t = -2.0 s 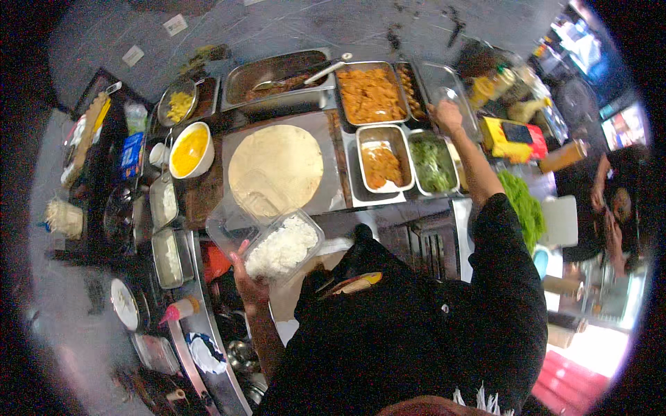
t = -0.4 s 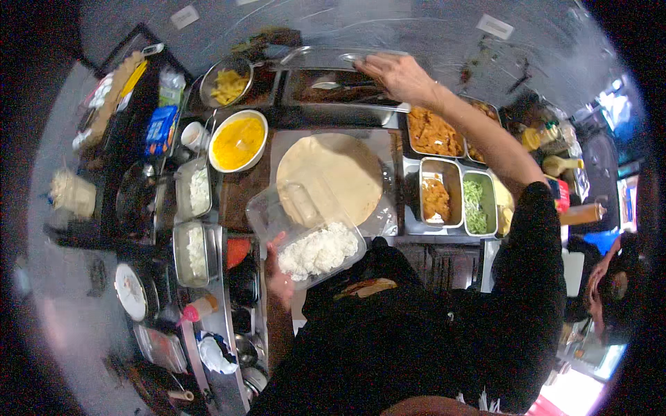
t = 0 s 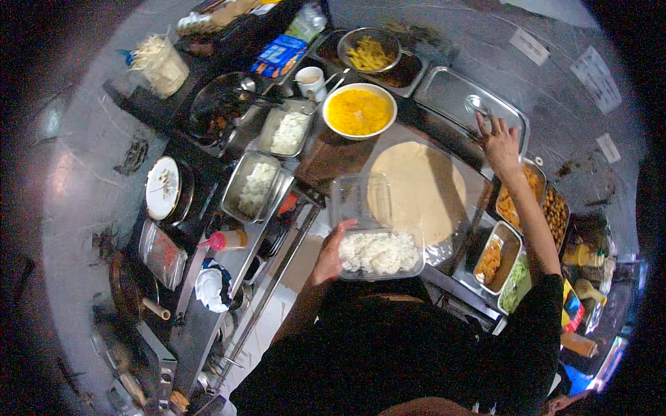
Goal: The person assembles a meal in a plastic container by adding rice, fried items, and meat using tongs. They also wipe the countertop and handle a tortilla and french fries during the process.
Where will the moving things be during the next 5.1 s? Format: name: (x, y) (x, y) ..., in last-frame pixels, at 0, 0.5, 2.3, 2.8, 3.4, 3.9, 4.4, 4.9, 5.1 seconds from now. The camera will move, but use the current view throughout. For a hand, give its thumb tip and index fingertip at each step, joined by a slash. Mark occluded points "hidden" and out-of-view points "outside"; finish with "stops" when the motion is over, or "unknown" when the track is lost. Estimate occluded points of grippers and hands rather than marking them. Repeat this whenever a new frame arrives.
clear plastic meal container with rice: (375, 229) (362, 222) (514, 252) (525, 241) (529, 234) (531, 235) (532, 232) (526, 230) (525, 228)
long metal tongs: (260, 101) (256, 98) (575, 259) (572, 247) (577, 246) (578, 242) (578, 237) (581, 234) (579, 226)
left hand: (344, 230)/(357, 223) (334, 221)/(347, 216) (497, 241)/(503, 226) (521, 215)/(517, 226) (527, 204)/(523, 215) (530, 205)/(525, 215) (530, 204)/(527, 217) (523, 201)/(519, 212) (521, 199)/(517, 209)
right hand: (483, 135)/(478, 111) (283, 109)/(281, 100) (568, 287)/(575, 283) (571, 271)/(575, 263) (576, 282)/(579, 274) (577, 269)/(582, 265) (580, 269)/(583, 262) (583, 264)/(586, 260) (584, 249)/(586, 246)

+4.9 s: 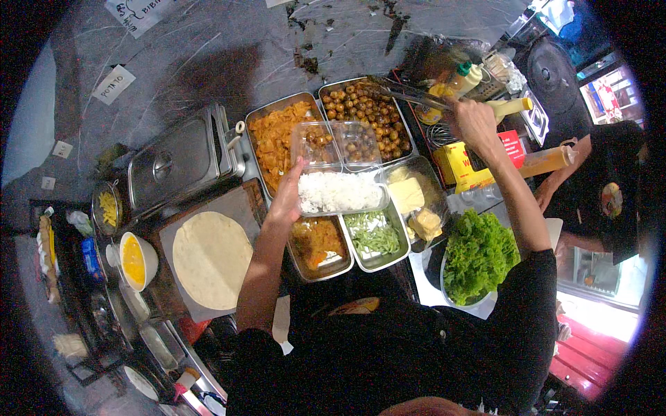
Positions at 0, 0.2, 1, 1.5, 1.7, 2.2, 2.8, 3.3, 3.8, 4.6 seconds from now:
clear plastic meal container with rice: (337, 170) (333, 171) (337, 169) (320, 181) (322, 182) (325, 176) (335, 182) (330, 220) (281, 264) (299, 242)
long metal tongs: (411, 95) (401, 88) (389, 134) (410, 101) (410, 100) (408, 101) (390, 131) (399, 112) (413, 95) (371, 94)
left hand: (297, 158)/(316, 161) (292, 160)/(310, 163) (295, 160)/(312, 162) (272, 180)/(288, 178) (278, 175)/(297, 177) (285, 169)/(305, 170) (291, 174)/(309, 173) (282, 211)/(299, 210) (231, 271)/(252, 259) (258, 250)/(266, 234)
right hand: (452, 115)/(454, 105) (439, 96)/(439, 91) (443, 147)/(435, 124) (459, 111)/(463, 106) (451, 103)/(458, 100) (460, 117)/(457, 105) (459, 145)/(449, 123) (459, 138)/(457, 115) (458, 115)/(455, 101) (408, 102)/(407, 92)

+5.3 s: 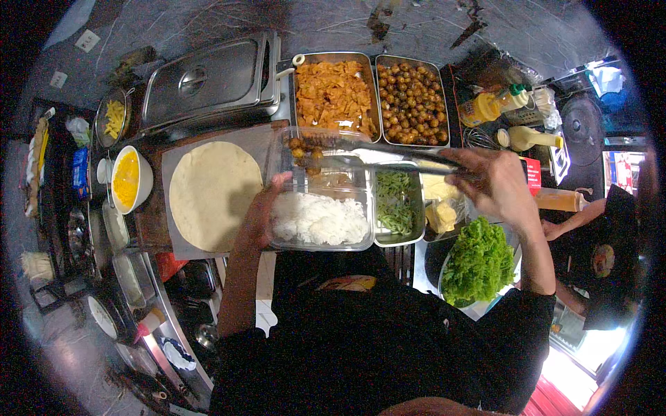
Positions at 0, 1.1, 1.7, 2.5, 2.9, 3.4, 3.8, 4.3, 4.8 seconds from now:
clear plastic meal container with rice: (321, 190) (290, 203) (303, 190) (319, 189) (318, 190) (317, 190) (308, 195) (281, 204) (285, 198)
long metal tongs: (387, 159) (384, 90) (393, 103) (370, 183) (376, 175) (365, 171) (419, 107) (393, 114) (387, 106)
left hand: (276, 176)/(293, 177) (258, 224)/(255, 195) (251, 193)/(265, 177) (267, 192)/(277, 169) (276, 200)/(278, 173) (272, 196)/(277, 175) (260, 198)/(271, 181) (231, 211)/(250, 199) (240, 211)/(245, 194)
right hand: (459, 179)/(450, 150) (416, 101)/(422, 108) (457, 129)/(455, 120) (455, 206)/(441, 169) (461, 201)/(451, 170) (453, 201)/(447, 172) (496, 151)/(496, 131) (432, 135)/(438, 139) (429, 129)/(432, 127)

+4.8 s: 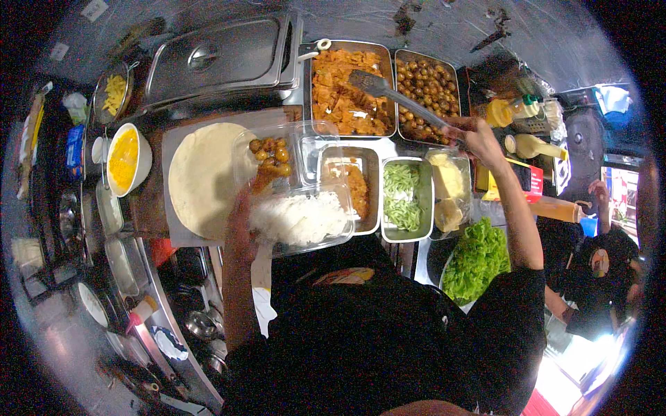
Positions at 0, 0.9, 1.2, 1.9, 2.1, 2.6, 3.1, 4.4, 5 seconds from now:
clear plastic meal container with rice: (295, 187) (324, 182) (295, 188) (279, 194) (281, 193) (287, 188) (293, 187) (286, 190) (285, 193)
long metal tongs: (404, 102) (365, 168) (412, 111) (397, 125) (389, 121) (404, 114) (411, 126) (422, 112) (411, 103)
left hand: (247, 199)/(252, 180) (271, 179)/(283, 173) (257, 208)/(241, 183) (226, 205)/(237, 194) (232, 212)/(238, 193) (250, 218)/(238, 190) (243, 193)/(248, 186) (231, 197)/(245, 192) (242, 210)/(232, 191)
right hand: (444, 129)/(446, 127) (442, 196)/(439, 171) (472, 155)/(474, 143) (431, 148)/(435, 155) (423, 144)/(427, 150) (447, 151)/(447, 140) (454, 165)/(459, 142) (462, 148)/(462, 129) (447, 134)/(447, 116)

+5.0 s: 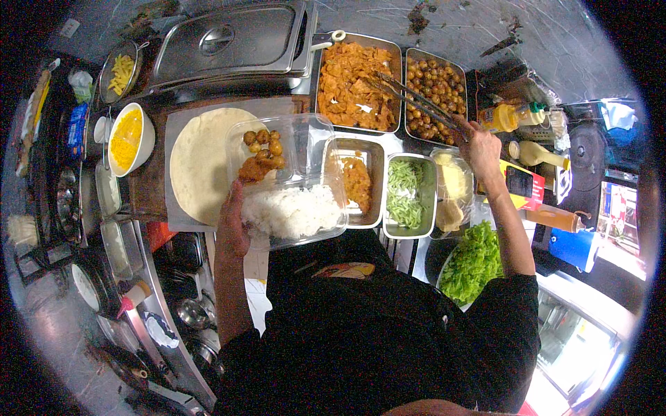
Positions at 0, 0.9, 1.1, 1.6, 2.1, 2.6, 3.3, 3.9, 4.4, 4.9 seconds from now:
clear plastic meal container with rice: (287, 182) (312, 178) (317, 174) (294, 180) (291, 183) (324, 174) (314, 179) (273, 192) (276, 188) (279, 187)
long metal tongs: (419, 101) (388, 176) (394, 159) (428, 110) (419, 92) (388, 145) (405, 123) (407, 126) (407, 110) (389, 118)
left hand: (243, 196)/(234, 177) (263, 176)/(270, 169) (265, 171)/(275, 162) (258, 208)/(248, 180) (258, 203)/(244, 178) (273, 192)/(273, 163) (268, 182)/(270, 173) (221, 203)/(231, 194) (230, 204)/(231, 194) (242, 215)/(236, 185)
right hand: (454, 134)/(455, 116) (473, 199)/(462, 167) (463, 188)/(455, 161) (476, 142)/(474, 122) (468, 117)/(462, 98) (483, 189)/(475, 163) (477, 172)/(475, 147) (450, 148)/(450, 134) (461, 143)/(462, 130) (443, 139)/(442, 125)

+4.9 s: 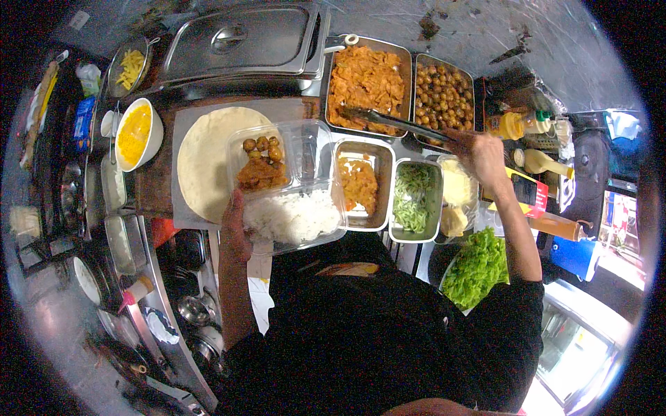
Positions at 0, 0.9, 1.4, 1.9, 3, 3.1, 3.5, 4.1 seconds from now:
clear plastic meal container with rice: (287, 187) (336, 175) (342, 173) (309, 173) (225, 370) (223, 378) (209, 398) (212, 414)
long metal tongs: (398, 123) (410, 158) (415, 176) (431, 103) hidden hidden hidden hidden
left hand: (250, 214)/(244, 184) (285, 196)/(285, 169) (286, 195)/(289, 169) (253, 175)/(272, 166) (224, 413)/(222, 395) outside/(228, 410) outside outside
right hand: (450, 145)/(450, 131) (476, 195)/(473, 169) (487, 212)/(485, 182) (469, 151)/(474, 135) (211, 369)/(220, 358) (206, 377)/(216, 368) (192, 396)/(200, 390) outside/(206, 409)

